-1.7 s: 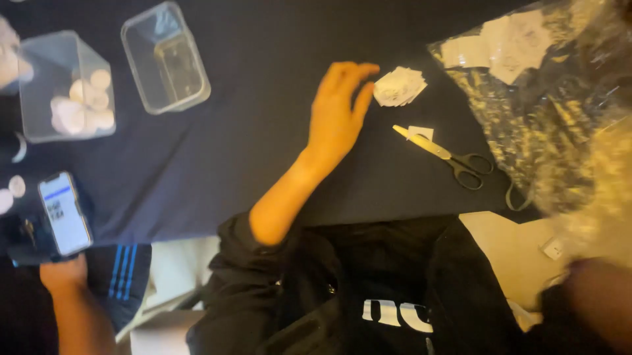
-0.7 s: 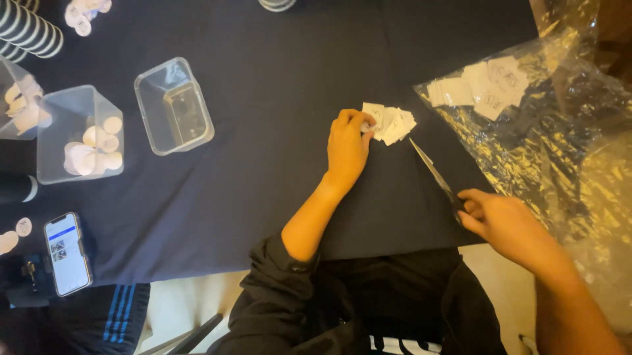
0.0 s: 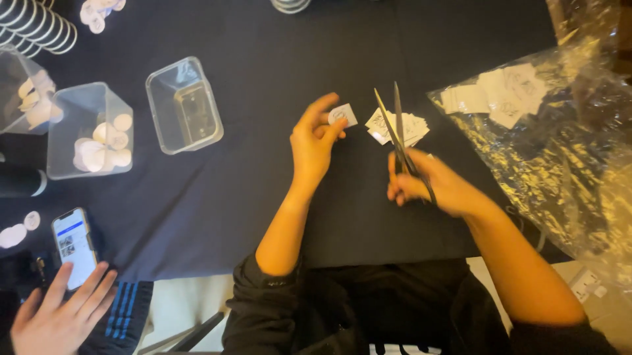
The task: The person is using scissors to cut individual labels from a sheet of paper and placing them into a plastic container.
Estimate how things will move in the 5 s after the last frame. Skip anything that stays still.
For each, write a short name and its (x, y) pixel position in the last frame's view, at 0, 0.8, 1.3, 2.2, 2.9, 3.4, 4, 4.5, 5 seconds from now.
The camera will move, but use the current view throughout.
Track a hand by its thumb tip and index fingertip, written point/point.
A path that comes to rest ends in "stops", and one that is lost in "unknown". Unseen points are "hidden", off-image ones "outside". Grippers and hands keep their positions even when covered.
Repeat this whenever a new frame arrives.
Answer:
black-handled scissors: (402, 153) (368, 161) stops
white printed paper label: (342, 116) (329, 124) (344, 135) (348, 143) stops
left hand: (343, 122)/(335, 101) (329, 130)/(320, 128) (349, 140)/(337, 139) (354, 146)/(345, 148) stops
right hand: (396, 181)/(388, 172) (356, 190)/(353, 182) (353, 192)/(355, 183) (349, 189)/(357, 188) (348, 189)/(355, 188) (349, 189)/(357, 188) (351, 195)/(354, 188) (348, 190)/(356, 190) (352, 191)/(358, 185)

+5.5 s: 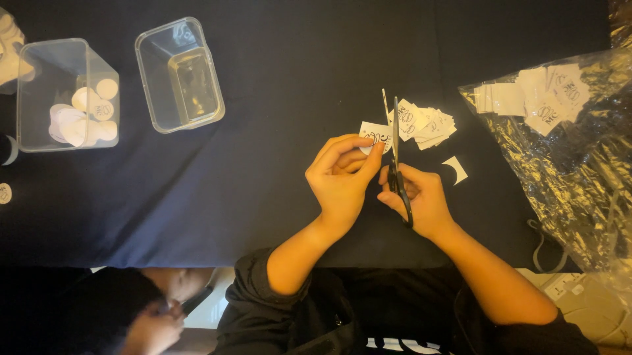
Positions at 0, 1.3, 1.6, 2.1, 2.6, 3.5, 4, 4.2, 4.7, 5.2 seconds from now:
left hand: (380, 146)/(370, 142) (385, 145)/(375, 141) (386, 146)/(375, 141) (385, 146)/(374, 138) (381, 146)/(371, 134) (381, 150)/(374, 133) (384, 151)/(377, 134) (383, 152)/(377, 133) (376, 150)/(373, 131) (375, 146)/(376, 127)
right hand: (375, 190)/(378, 181) (378, 190)/(380, 181) (378, 188)/(380, 181) (381, 187)/(385, 181) (382, 187)/(387, 185) stops

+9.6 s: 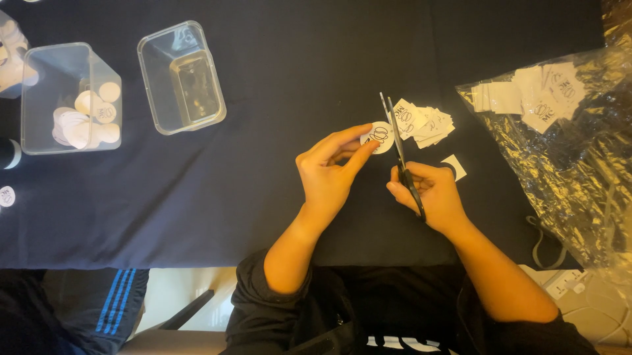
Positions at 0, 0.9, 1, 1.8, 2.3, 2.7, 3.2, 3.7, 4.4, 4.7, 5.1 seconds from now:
black-handled scissors: (401, 159) (404, 157) (403, 157) (403, 160) (401, 160) (401, 161) (402, 161) (406, 153) (416, 154) (451, 143) (415, 92)
white printed paper label: (377, 137) (379, 139) (378, 139) (378, 143) (376, 144) (376, 145) (374, 145) (310, 107) (271, 145) (326, 168) (321, 151)
shallow clear plastic container: (182, 78) (182, 78) (182, 78) (182, 78) (182, 78) (182, 78) (182, 78) (182, 78) (245, 110) (310, 133) (303, 104)
left hand: (375, 144)/(367, 123) (376, 143)/(368, 123) (374, 142)/(366, 123) (373, 139)/(370, 126) (372, 141)/(371, 128) (372, 140)/(371, 127) (370, 140)/(369, 125) (297, 111)/(292, 105) (263, 149)/(269, 134) (314, 169)/(323, 154) (320, 139)/(329, 127)
right hand: (388, 184)/(390, 183) (388, 182)/(391, 183) (389, 183)/(393, 184) (390, 184)/(394, 185) (388, 186)/(392, 187) (390, 184)/(393, 187) (392, 184)/(396, 187) (396, 177)/(394, 182) (405, 188)/(412, 173) (433, 175)/(451, 156) (401, 120)/(430, 97)

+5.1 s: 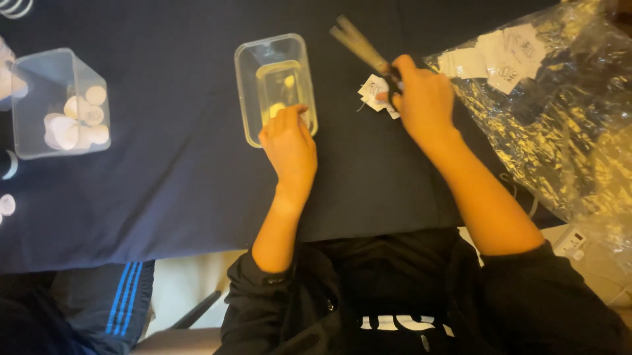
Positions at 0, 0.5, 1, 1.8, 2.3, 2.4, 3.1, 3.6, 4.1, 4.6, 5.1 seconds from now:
black-handled scissors: (383, 69) (389, 64) (383, 71) (363, 131) stops
white printed paper label: (298, 133) (290, 115) stops
white printed paper label: hidden (381, 101) (362, 106) (326, 101) (342, 106) (341, 106) (345, 116) stops
left hand: (296, 122)/(304, 110) (341, 112)/(345, 97) (351, 107)/(347, 104) (328, 106)/(313, 95) (345, 112)/(333, 112) (342, 113)/(330, 117) (350, 118)/(339, 123) (349, 119)/(340, 123) (349, 119)/(339, 121) (349, 118)/(337, 107) (351, 120)/(339, 109)
right hand: (374, 98)/(397, 73) (393, 87)/(397, 69) (380, 101)/(389, 76) (349, 165)/(350, 150) (350, 156)/(350, 149) (349, 157)/(350, 151) (346, 156)/(354, 158) (346, 154)/(354, 160) (351, 155)/(354, 158) (350, 159)/(352, 158) (347, 158)/(350, 162)

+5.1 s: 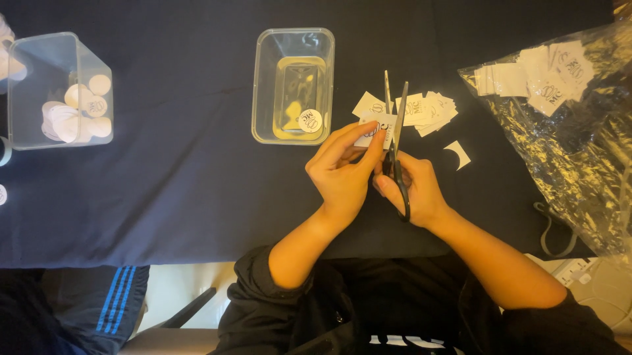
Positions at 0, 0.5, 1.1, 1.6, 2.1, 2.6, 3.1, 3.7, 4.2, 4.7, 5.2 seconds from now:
black-handled scissors: (393, 149) (393, 147) (393, 145) (394, 145) (398, 145) (399, 143) (405, 145) stops
right hand: (371, 174)/(373, 178) (374, 172)/(374, 174) (375, 171)/(376, 174) (379, 170)/(379, 171) (381, 169)/(382, 168) (384, 168)/(383, 168) (389, 171)/(391, 170) stops

